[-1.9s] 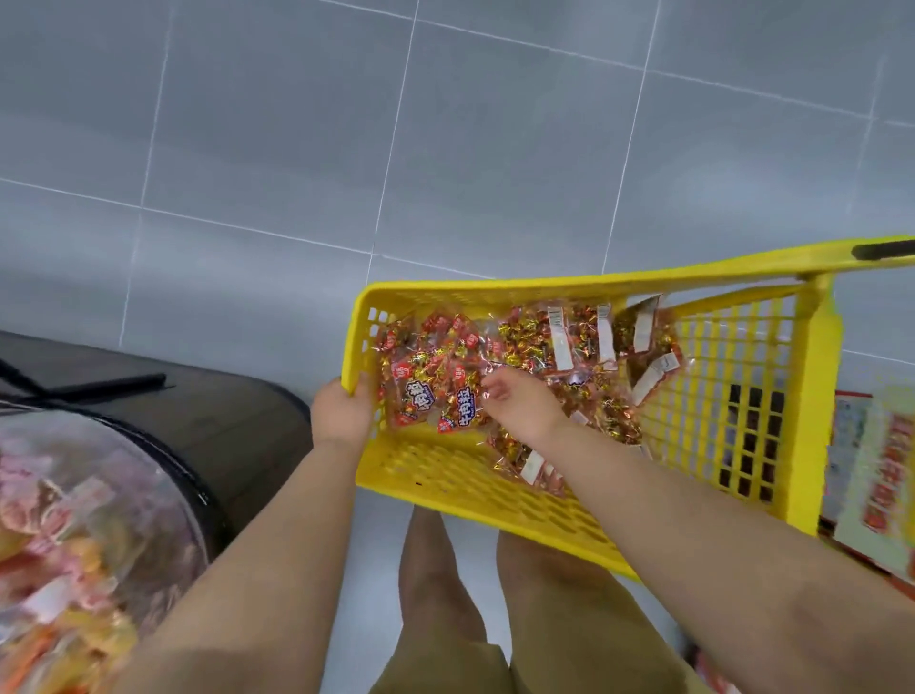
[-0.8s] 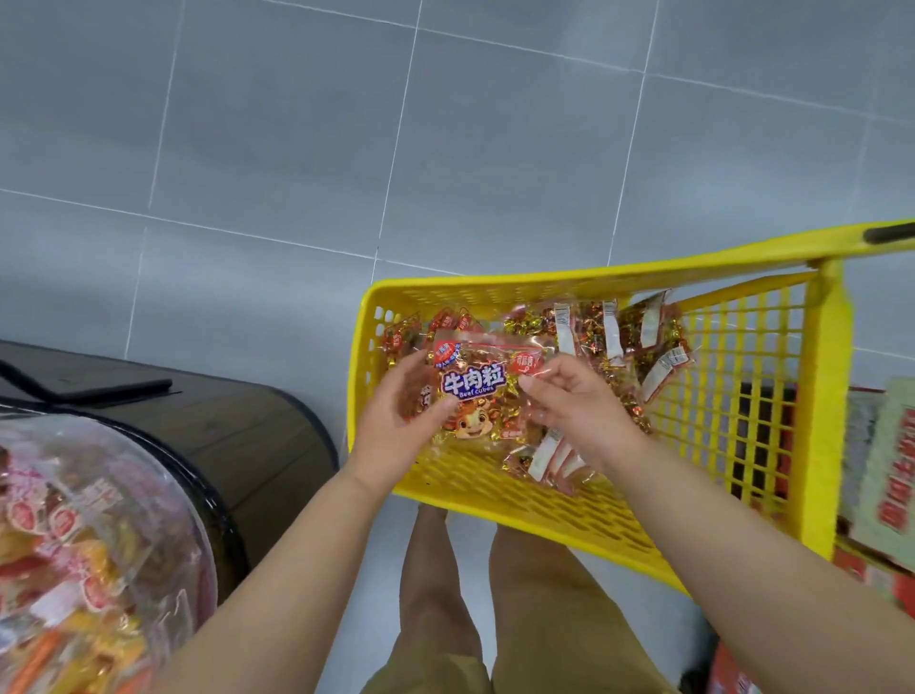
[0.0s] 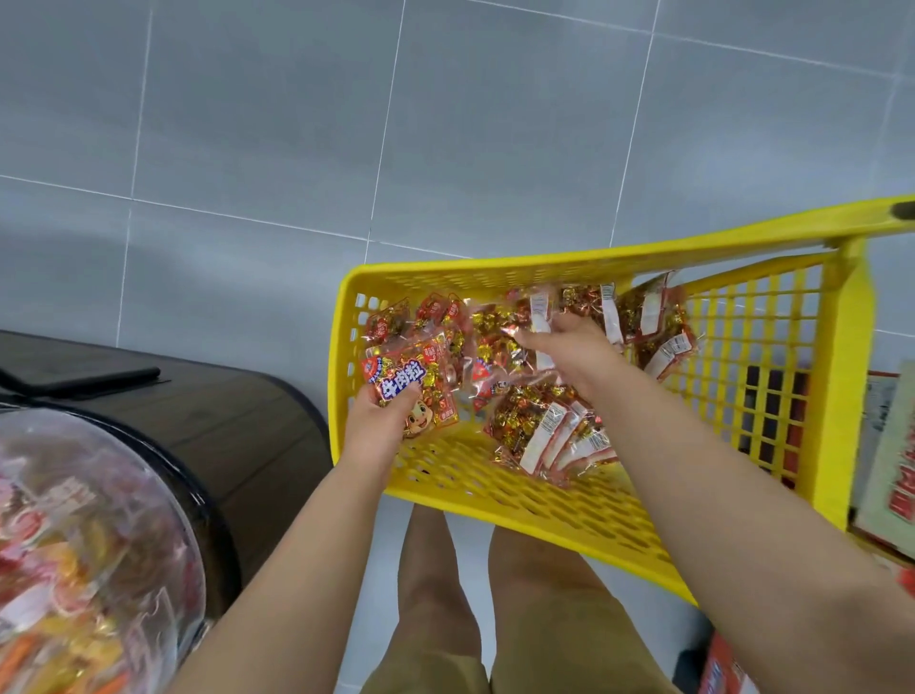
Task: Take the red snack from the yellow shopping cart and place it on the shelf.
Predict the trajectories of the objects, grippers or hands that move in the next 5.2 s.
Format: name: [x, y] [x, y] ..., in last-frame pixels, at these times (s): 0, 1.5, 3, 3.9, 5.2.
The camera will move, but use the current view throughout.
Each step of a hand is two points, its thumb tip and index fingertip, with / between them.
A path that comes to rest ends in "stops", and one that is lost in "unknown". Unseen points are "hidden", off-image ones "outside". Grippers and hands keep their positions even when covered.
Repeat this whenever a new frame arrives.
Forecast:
red beef snack packet: [412, 386] [339, 467] outside outside outside
red beef snack packet: [503, 343] [491, 524] outside outside hidden
red beef snack packet: hidden [376, 454] outside outside outside
left hand: [416, 379]/[401, 370] [359, 452]/[353, 407] outside outside outside
right hand: [513, 332]/[538, 318] [481, 511]/[477, 437] outside outside unknown

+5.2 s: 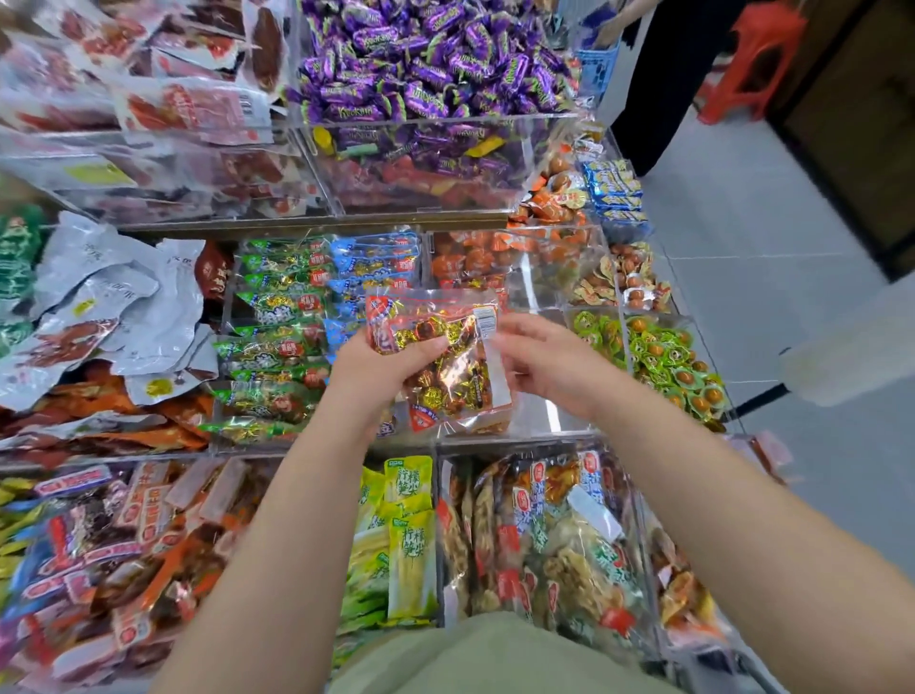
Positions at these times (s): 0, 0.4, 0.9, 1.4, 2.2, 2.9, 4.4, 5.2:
red beef snack packet: [417, 351] [395, 347] [400, 342] [353, 332] [363, 342] [360, 339] [544, 312] [525, 291]
red beef snack packet: [455, 366] [450, 324] [461, 389] [476, 405] [471, 407] [479, 420] stops
left hand: [444, 337]/[419, 330] [371, 280]/[386, 328] [438, 356]/[412, 341] [358, 318]/[343, 320] [369, 327]/[356, 326] [363, 323]/[354, 325] [482, 280]/[468, 262] [440, 323]/[395, 255]
right hand: [476, 341]/[479, 331] [482, 345]/[476, 322] [464, 371]/[497, 312] [503, 413]/[488, 386] [464, 416]/[455, 407] [526, 318]/[500, 346] [548, 310]/[547, 288] [540, 294]/[542, 288]

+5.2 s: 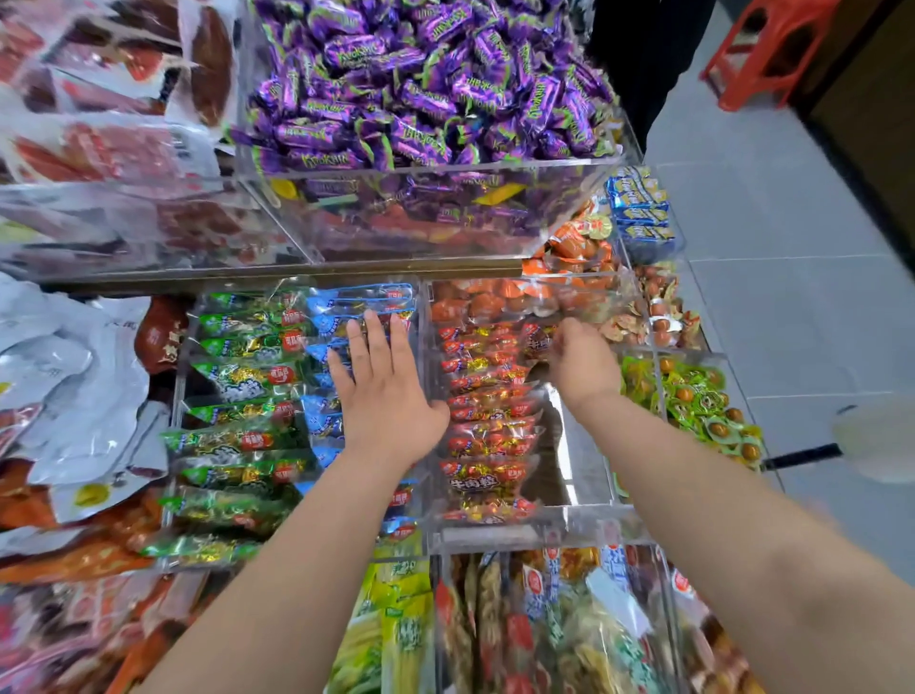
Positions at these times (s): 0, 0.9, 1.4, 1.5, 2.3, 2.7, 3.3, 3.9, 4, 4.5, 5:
left hand: [440, 391]/[386, 312] [465, 421]/[455, 395] outside outside outside outside outside outside outside outside outside
right hand: [559, 345]/[561, 337] [634, 550]/[624, 546] outside outside outside outside outside outside outside outside outside

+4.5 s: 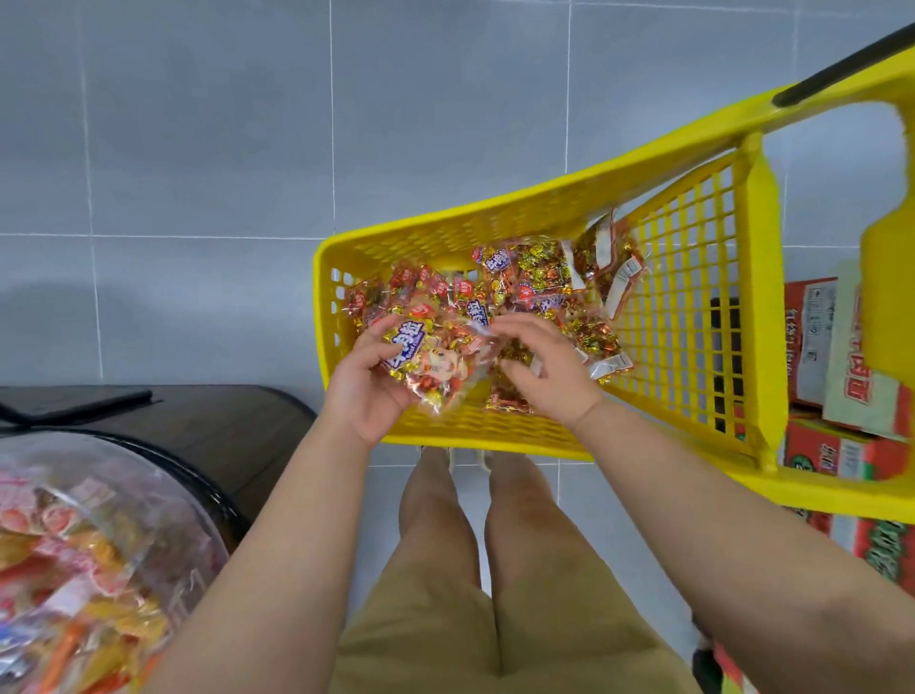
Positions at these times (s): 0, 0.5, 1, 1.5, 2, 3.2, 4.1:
red beef snack packet: [433, 358] [420, 377] [444, 370] [442, 377] [412, 387] outside outside
red beef snack packet: hidden [523, 369] [472, 334] [446, 361] [418, 371] outside outside
red beef snack packet: hidden hidden [591, 354] [565, 356] [540, 345] outside outside
left hand: [405, 352]/[407, 320] [402, 350]/[403, 343] [424, 323]/[444, 327] [439, 355]/[410, 338] [414, 367]/[385, 345] outside outside
right hand: [503, 361]/[489, 325] [534, 365]/[549, 331] [492, 377]/[487, 336] [542, 345]/[564, 317] [533, 356]/[545, 335] outside outside

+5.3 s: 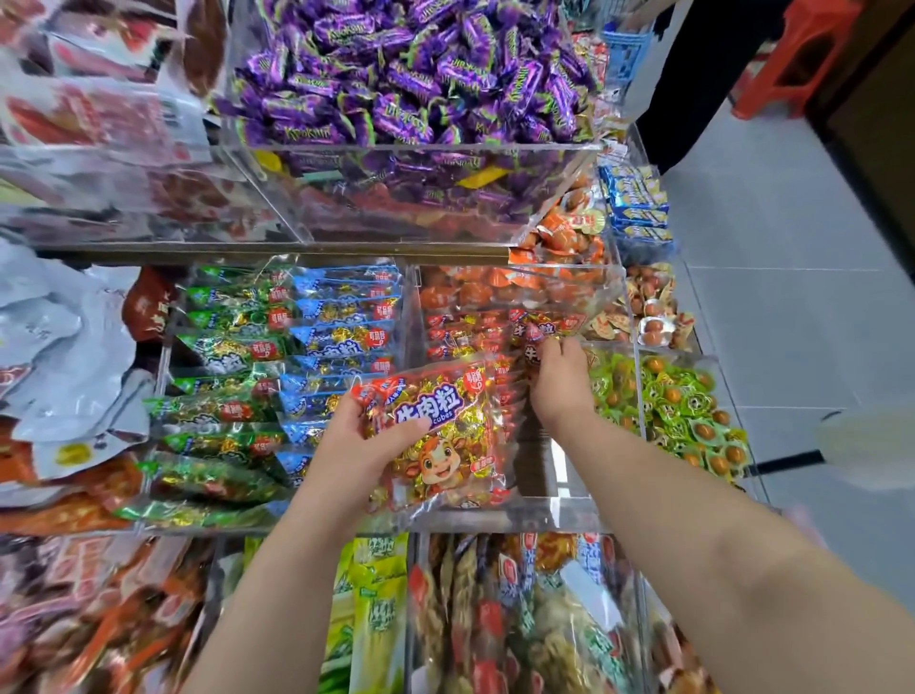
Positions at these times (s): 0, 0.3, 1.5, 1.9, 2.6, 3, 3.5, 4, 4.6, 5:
red beef snack packet: [433, 441] [431, 436] [429, 437] [432, 437] [422, 443] [419, 436] [420, 435] [420, 438] [577, 355] [551, 367]
red beef snack packet: [442, 432] [439, 428] [437, 430] [442, 427] [565, 345] [552, 350] [543, 347] [531, 341] [539, 343] [545, 344]
red beef snack packet: [546, 341] [552, 360] [541, 339] [543, 339] hidden hidden hidden hidden hidden hidden
left hand: [427, 419]/[406, 390] [427, 422]/[405, 390] [428, 423]/[404, 387] [433, 419]/[410, 388] [412, 393]/[397, 374] [417, 389]/[402, 377] [419, 396]/[413, 381] [393, 385]/[400, 384] [430, 385]/[358, 310] [421, 397]/[356, 320]
right hand: [552, 374]/[543, 350] [548, 390]/[563, 377] [549, 344]/[577, 321] [543, 341]/[563, 328] [585, 342]/[571, 313] [554, 357]/[545, 334] [532, 362]/[536, 332] [507, 343]/[507, 324] [567, 350]/[582, 309] [545, 379]/[538, 357]

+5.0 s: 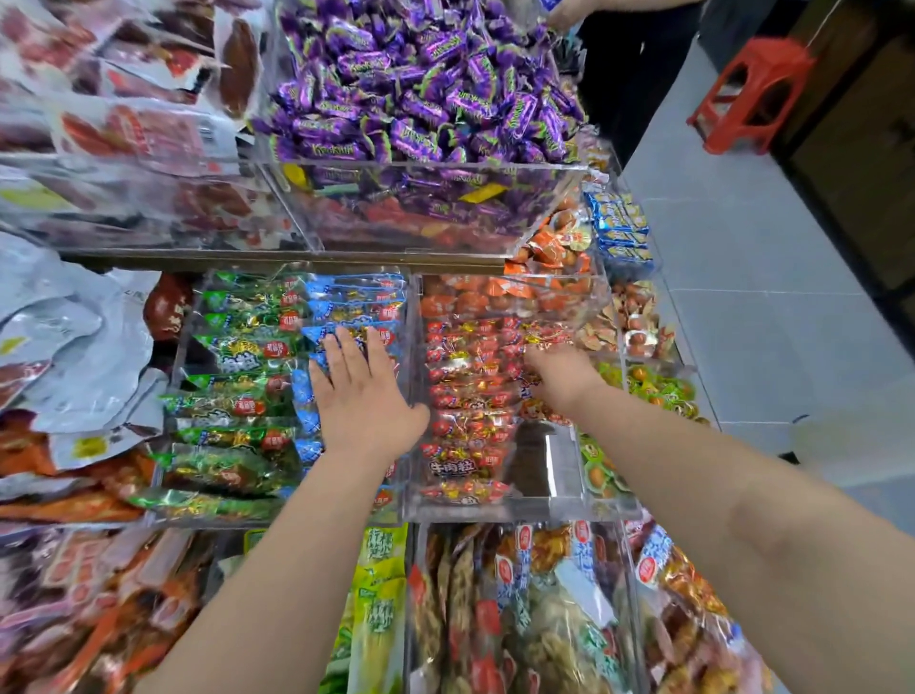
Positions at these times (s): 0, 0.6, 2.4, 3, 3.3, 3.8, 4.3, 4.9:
left hand: [423, 397]/[363, 324] [426, 396]/[364, 324] outside outside outside outside outside outside
right hand: [538, 384]/[531, 363] [535, 399]/[563, 381] outside outside outside outside outside outside

